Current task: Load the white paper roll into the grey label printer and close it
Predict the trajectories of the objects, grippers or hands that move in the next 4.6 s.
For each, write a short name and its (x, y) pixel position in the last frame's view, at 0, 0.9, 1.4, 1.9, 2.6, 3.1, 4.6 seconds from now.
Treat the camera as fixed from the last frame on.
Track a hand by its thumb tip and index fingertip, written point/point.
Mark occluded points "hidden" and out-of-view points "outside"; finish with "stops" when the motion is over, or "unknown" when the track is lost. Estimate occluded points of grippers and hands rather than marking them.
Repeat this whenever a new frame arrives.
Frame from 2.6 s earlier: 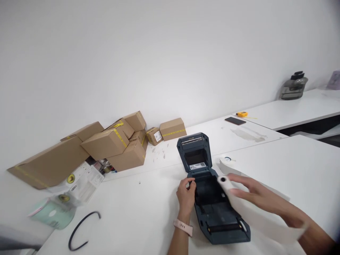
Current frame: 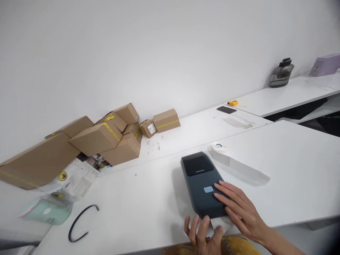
dark grey label printer: (205, 186) (208, 185) (208, 185) (204, 185) (206, 181) (204, 179) (203, 180)
small white paper roll: hidden hidden hidden hidden (202, 180) (202, 180) (232, 175)
left hand: (213, 227)/(220, 228) (212, 227)/(212, 222) (215, 231)/(219, 229) (199, 216)/(187, 197) (182, 170)/(177, 163) (192, 168)/(180, 162) (186, 168)/(179, 160)
right hand: (228, 206)/(215, 194) (245, 208)/(237, 188) (238, 207)/(223, 193) (218, 197)/(208, 188) (215, 147)/(207, 136) (206, 144)/(202, 139) (231, 174)/(226, 170)

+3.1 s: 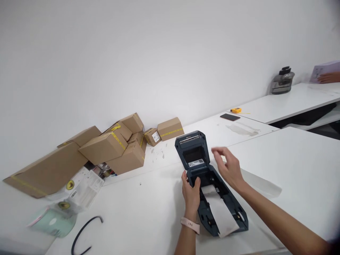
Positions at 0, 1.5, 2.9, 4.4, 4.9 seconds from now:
dark grey label printer: (210, 190) (210, 191) (210, 188) (211, 188) (214, 197)
small white paper roll: (208, 191) (240, 185) hidden (230, 177) (230, 177)
large white paper roll: (224, 158) (224, 158) (220, 161) (207, 184) hidden
left hand: (198, 177)/(185, 171) (191, 177)/(184, 169) (191, 178)/(193, 174) unknown
right hand: (210, 153)/(206, 147) (239, 184)/(234, 179) (231, 175)/(218, 163) (192, 127)/(187, 136) (228, 203)/(216, 192)

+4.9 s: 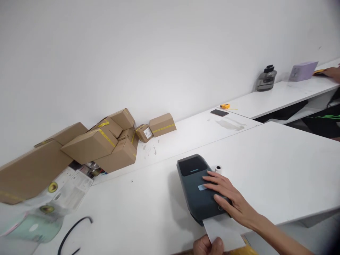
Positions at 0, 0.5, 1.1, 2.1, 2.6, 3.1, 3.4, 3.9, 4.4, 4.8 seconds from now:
dark grey label printer: (202, 190) (201, 190) (201, 188) (201, 190) (201, 191) (201, 191) (203, 191) (203, 189) (198, 184) (199, 182)
right hand: (215, 195)/(204, 185) (219, 200)/(207, 189) (219, 199)/(207, 186) (219, 201)/(207, 187) (216, 203)/(204, 192) (212, 203)/(203, 194) (228, 203)/(220, 183) (223, 185)/(214, 167) (187, 130)/(187, 123) (199, 139)/(199, 131)

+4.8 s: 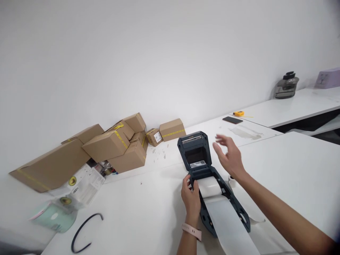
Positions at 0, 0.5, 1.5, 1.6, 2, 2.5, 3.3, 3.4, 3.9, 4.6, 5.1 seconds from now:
small white paper roll: (232, 181) (232, 181) (232, 181) (232, 181) (232, 181) (232, 181) (213, 185) (210, 185) (207, 188) (209, 192) (210, 192)
large white paper roll: (209, 187) (209, 187) (220, 170) (222, 168) (226, 163) (221, 161) stops
left hand: (194, 181)/(190, 176) (193, 180)/(189, 175) (193, 178)/(186, 174) (194, 178)/(186, 174) (193, 177)/(186, 174) (193, 177)/(186, 174) (194, 178)/(186, 175) (194, 178)/(186, 174) (198, 177)/(191, 173) (218, 220)/(222, 217) (226, 236)/(234, 237)
right hand: (213, 145)/(213, 136) (207, 197)/(195, 179) unknown

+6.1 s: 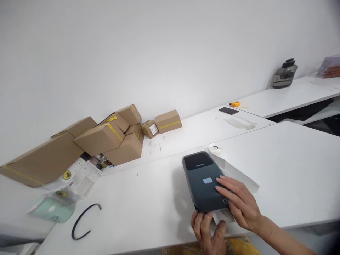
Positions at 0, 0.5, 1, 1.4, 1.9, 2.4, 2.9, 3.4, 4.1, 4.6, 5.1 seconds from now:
small white paper roll: (204, 181) (204, 181) (204, 181) (204, 181) (204, 181) (204, 181) (204, 181) (204, 181) (202, 179) (203, 181) (257, 158)
left hand: (214, 224)/(223, 224) (218, 224)/(215, 217) (211, 217)/(210, 207) (208, 217)/(210, 208) (214, 224)/(221, 226) (212, 225)/(221, 227) (200, 223)/(193, 206) (185, 169)/(181, 164) (193, 169)/(182, 161) (188, 169)/(178, 162) (188, 168)/(179, 162)
right hand: (232, 199)/(217, 188) (234, 218)/(222, 199) (223, 222)/(220, 200) (225, 220)/(220, 200) (238, 223)/(228, 196) (220, 202)/(210, 191) (234, 198)/(225, 182) (217, 161)/(211, 149) (202, 174)/(200, 177) (202, 184)/(198, 182) (262, 160)/(254, 153)

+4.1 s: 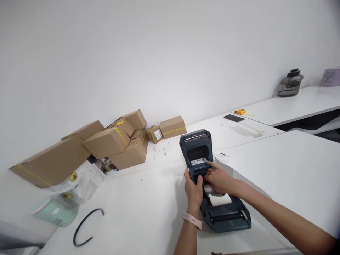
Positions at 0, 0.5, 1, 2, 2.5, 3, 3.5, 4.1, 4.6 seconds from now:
dark grey label printer: (214, 188) (214, 186) (214, 187) (213, 186) (214, 187) (215, 188) (212, 187) (213, 188) (218, 194)
small white paper roll: (210, 188) (211, 190) (269, 168) (249, 172) stops
large white paper roll: (222, 159) (222, 159) (222, 159) (222, 159) (222, 157) (212, 169) (211, 177) (210, 184) hidden
left hand: (200, 176)/(188, 168) (195, 176)/(184, 168) (195, 175)/(185, 168) (194, 175)/(187, 169) (194, 175)/(186, 169) (195, 175)/(187, 169) (194, 175)/(186, 169) (195, 175)/(188, 169) (200, 225)/(188, 209)
right hand: (210, 182)/(207, 185) (210, 193)/(206, 191) (274, 170)/(264, 163) (250, 172)/(239, 165) (225, 163)/(217, 153) (216, 177)/(204, 163) unknown

